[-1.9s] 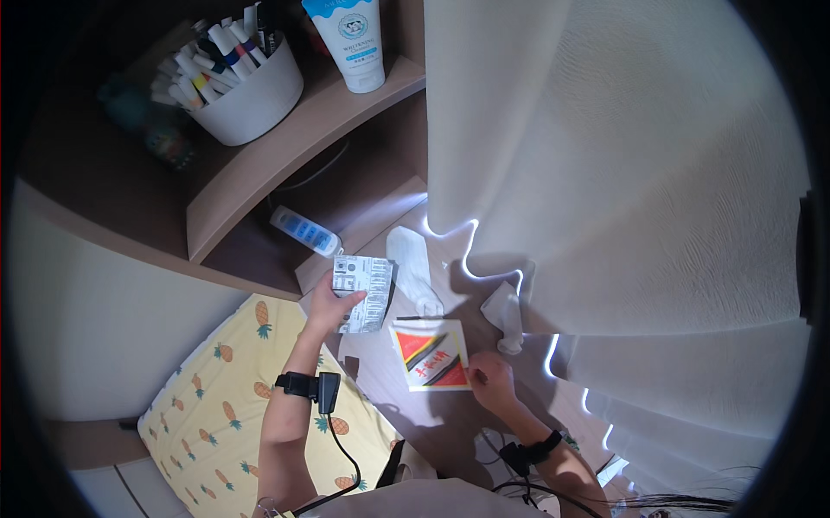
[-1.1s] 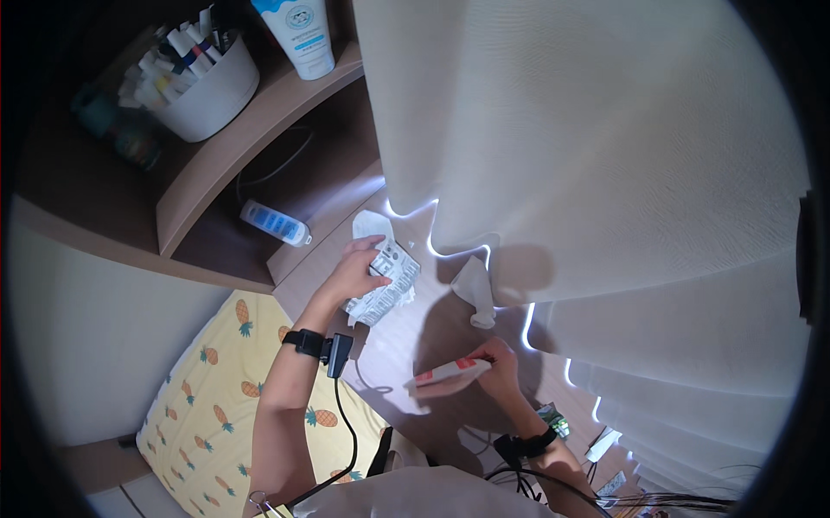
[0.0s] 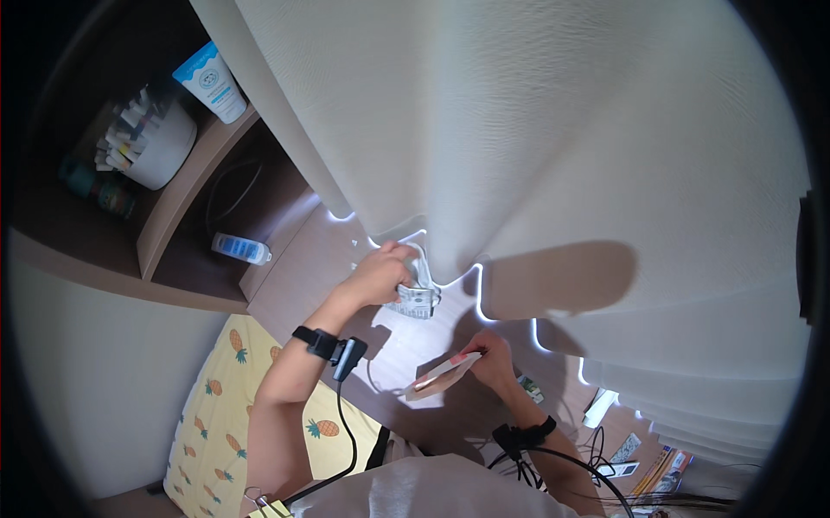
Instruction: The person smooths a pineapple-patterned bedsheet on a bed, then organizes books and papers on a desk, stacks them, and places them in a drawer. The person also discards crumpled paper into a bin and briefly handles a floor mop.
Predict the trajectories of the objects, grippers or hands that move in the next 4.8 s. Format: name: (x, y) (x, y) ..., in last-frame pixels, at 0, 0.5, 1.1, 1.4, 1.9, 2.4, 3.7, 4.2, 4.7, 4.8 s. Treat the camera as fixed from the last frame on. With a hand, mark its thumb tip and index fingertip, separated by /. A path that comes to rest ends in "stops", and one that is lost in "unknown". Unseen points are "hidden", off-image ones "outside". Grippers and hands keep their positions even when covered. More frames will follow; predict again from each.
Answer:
red and white paper snack bag: (441, 377) (448, 395) (429, 368) (430, 356) (415, 344) (423, 344) (641, 426) (643, 418) (612, 458) (609, 459)
silver printed foil packet: (414, 299) (414, 330) (351, 291) (302, 276) (394, 313) (428, 317) (671, 411) (672, 397) hidden hidden
white sock: hidden hidden (378, 272) (310, 239) stops
white sock: (418, 265) hidden hidden hidden (281, 265) stops
green drink carton: (529, 390) (529, 390) (529, 390) (529, 390) (529, 390) (529, 390) (529, 390) (540, 408) (589, 388) (599, 384)
left hand: (394, 299)/(406, 288) (411, 326)/(412, 306) (336, 286)/(335, 276) (290, 271)/(289, 266) (385, 334)/(390, 324) (400, 334)/(406, 324) (391, 364)/(371, 350) (509, 408)/(504, 374) (559, 409)/(566, 375) (574, 405)/(580, 367)
right hand: (462, 354)/(467, 351) (459, 374)/(471, 369) (450, 364)/(447, 356) (450, 362)/(445, 355) (442, 355)/(439, 348) (435, 353)/(436, 339) (654, 431)/(664, 411) (653, 426)/(664, 403) (615, 459)/(619, 447) (612, 460)/(617, 448)

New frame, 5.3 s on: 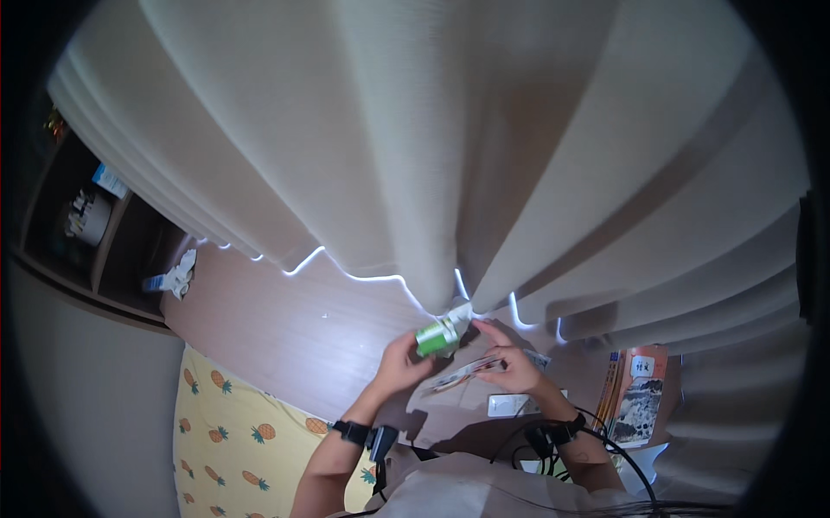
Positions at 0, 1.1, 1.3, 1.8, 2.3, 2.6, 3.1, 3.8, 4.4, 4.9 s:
red and white paper snack bag: (467, 373) (575, 365) stops
white tissue roll: (459, 317) (455, 362) (458, 360) (450, 354) (460, 345) (486, 336) (433, 341) (406, 343) (408, 346) (501, 388)
white tissue sheet: hidden hidden hidden (399, 338) (419, 366) (345, 353) (284, 376) (209, 276) (260, 269) (404, 337)
left hand: (434, 356)/(433, 334) (460, 367)/(465, 340) (454, 361)/(448, 356) (358, 310)/(365, 306) (400, 377)/(401, 365) (337, 370)/(340, 365) (313, 378)/(296, 354) (232, 245)/(219, 237) (306, 256)/(302, 236) (454, 338)/(451, 325)
right hand: (481, 377)/(475, 362) (510, 375)/(507, 351) (461, 361)/(455, 339) (458, 339)/(428, 327) (437, 313)/(431, 313) (472, 303)/(472, 308) (409, 313)/(410, 314) (385, 315)/(389, 313) (384, 320)/(387, 320) (481, 371)/(481, 365)

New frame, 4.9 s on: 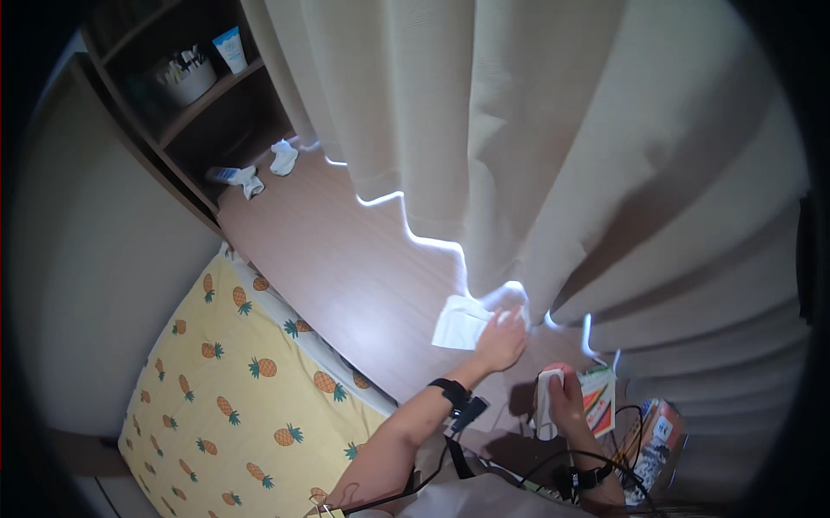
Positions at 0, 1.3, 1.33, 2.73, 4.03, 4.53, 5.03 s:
red and white paper snack bag: (595, 404) (583, 413) (583, 413) (578, 414) (542, 382) (529, 404) (522, 395)
silver printed foil packet: hidden (593, 436) (593, 435) (582, 383) (546, 336) (532, 360) (515, 351)
green drink carton: hidden (589, 367) (589, 366) (594, 366) (591, 372) (556, 370) (512, 365)
white tissue roll: (547, 403) (629, 465) (629, 464) (526, 347) stops
white tissue sheet: (472, 322) (551, 384) (551, 384) (549, 355) hidden hidden hidden
white remote control: (546, 424) (546, 424) (546, 424) (546, 424) (546, 424) (546, 424) (566, 425)
left hand: (520, 340)/(520, 327) (559, 375)/(567, 354) (560, 373)/(568, 354) (532, 386)/(549, 366) (530, 379)/(530, 361) (513, 386)/(527, 371) (507, 373)/(525, 358)
right hand: (548, 375)/(546, 370) (638, 454)/(645, 445) (635, 456)/(646, 446) (583, 420)/(603, 399) (590, 389)/(613, 377) (535, 420)/(552, 385) (572, 440)/(581, 426)

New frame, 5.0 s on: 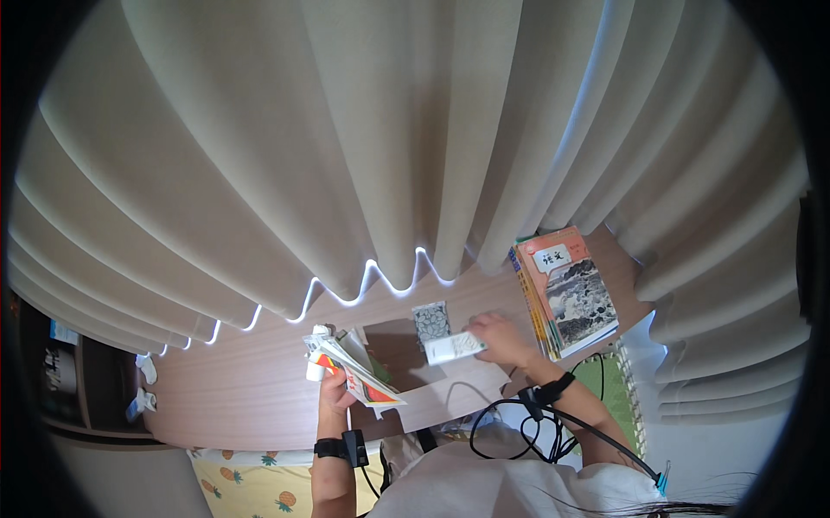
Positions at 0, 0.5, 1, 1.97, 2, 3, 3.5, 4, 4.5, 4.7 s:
red and white paper snack bag: (357, 379) (331, 389) (326, 403) (302, 428) (303, 427) (368, 394) (361, 389) (338, 407) (341, 410) (348, 400)
silver printed foil packet: (336, 351) (309, 370) (302, 383) hidden hidden hidden hidden hidden hidden hidden
green drink carton: (361, 355) (336, 369) (331, 382) (310, 411) (311, 410) (373, 347) (367, 356) (338, 376) (340, 378) (350, 368)
white tissue roll: (319, 350) (319, 350) (319, 350) (331, 352) (334, 350) stops
white tissue sheet: hidden hidden hidden hidden hidden (370, 359) (430, 287) (475, 280) (418, 319) (429, 344)
white remote control: (458, 346) (559, 281) stops
small gray patterned packet: (432, 322) (432, 322) (467, 311) (560, 252) stops
left hand: (341, 372)/(355, 344) (319, 387)/(331, 355) (312, 399)/(319, 370) (297, 431)/(300, 395) (298, 430)/(301, 395) (358, 382)/(365, 363) (349, 373)/(359, 353) (328, 391)/(330, 370) (332, 393)/(336, 372) (341, 384)/(348, 361)
right hand: (478, 350)/(471, 334) (520, 300)/(528, 268) (471, 311)/(471, 287) (344, 339)/(340, 335) (349, 337)/(345, 333) (368, 380)/(367, 364) (433, 286)/(431, 277) (462, 294)/(466, 273) (412, 343)/(401, 332) (426, 374)/(413, 365)

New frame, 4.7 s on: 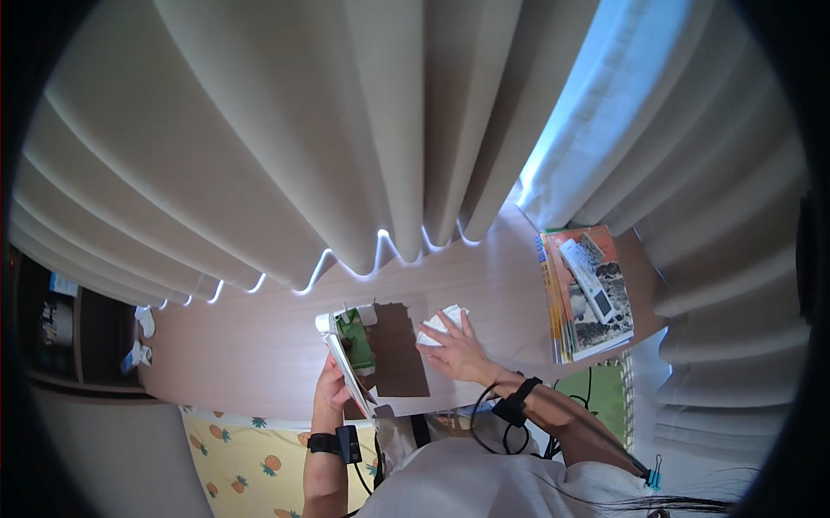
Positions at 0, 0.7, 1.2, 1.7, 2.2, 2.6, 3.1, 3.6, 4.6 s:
red and white paper snack bag: (349, 376) (351, 373) (374, 369) (375, 363) (405, 345) (415, 350) (520, 373) (635, 393) outside
green drink carton: (355, 341) (359, 339) (386, 334) (388, 330) (422, 309) (433, 319) (546, 353) (647, 388) outside
white tissue sheet: (442, 326) (474, 252) (529, 331) (474, 342) (496, 312) (509, 340) (582, 367) (645, 406) outside
left hand: (344, 359)/(354, 334) (345, 360)/(355, 336) (370, 354)/(380, 327) (373, 349)/(384, 324) (398, 322)/(416, 299) (413, 333)/(432, 309) (539, 348)/(547, 329) (657, 378)/(649, 371) outside
right hand: (434, 358)/(422, 346) (467, 264)/(458, 257) (525, 343)/(523, 329) (477, 342)/(472, 333) (498, 314)/(494, 301) (512, 339)/(509, 338) (578, 361)/(584, 359) (681, 409)/(680, 406) outside

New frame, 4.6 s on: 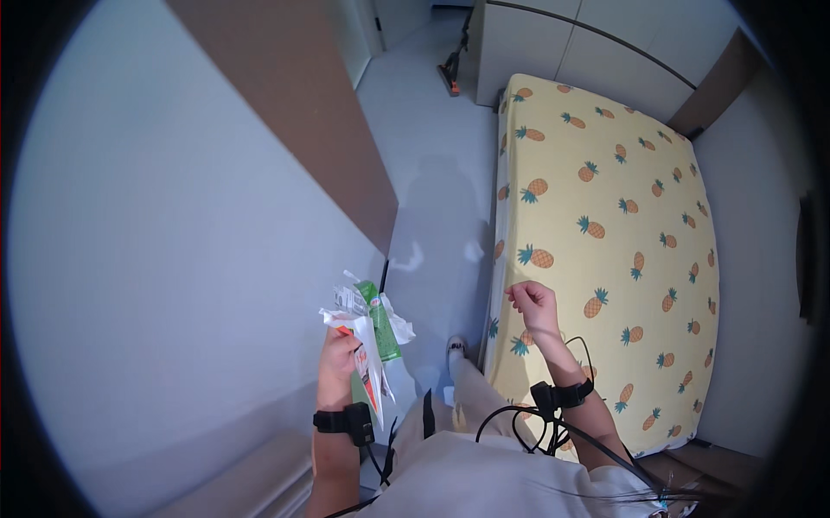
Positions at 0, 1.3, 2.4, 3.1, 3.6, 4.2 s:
red and white paper snack bag: (366, 365) (405, 195) (432, 339) (405, 347) (401, 347) hidden
silver printed foil packet: (349, 303) (359, 205) (426, 366) (402, 365) (401, 366) hidden
green drink carton: (379, 321) hidden (415, 349) hidden hidden hidden
left hand: (361, 334)/(362, 313) (387, 201)/(373, 203) (429, 349)/(423, 358) (408, 354)/(404, 357) (405, 355)/(401, 357) unknown
right hand: (515, 285)/(507, 292) (351, 174)/(356, 179) (356, 380)/(352, 382) (337, 422)/(335, 437) (331, 426)/(331, 435) (337, 416)/(337, 420)

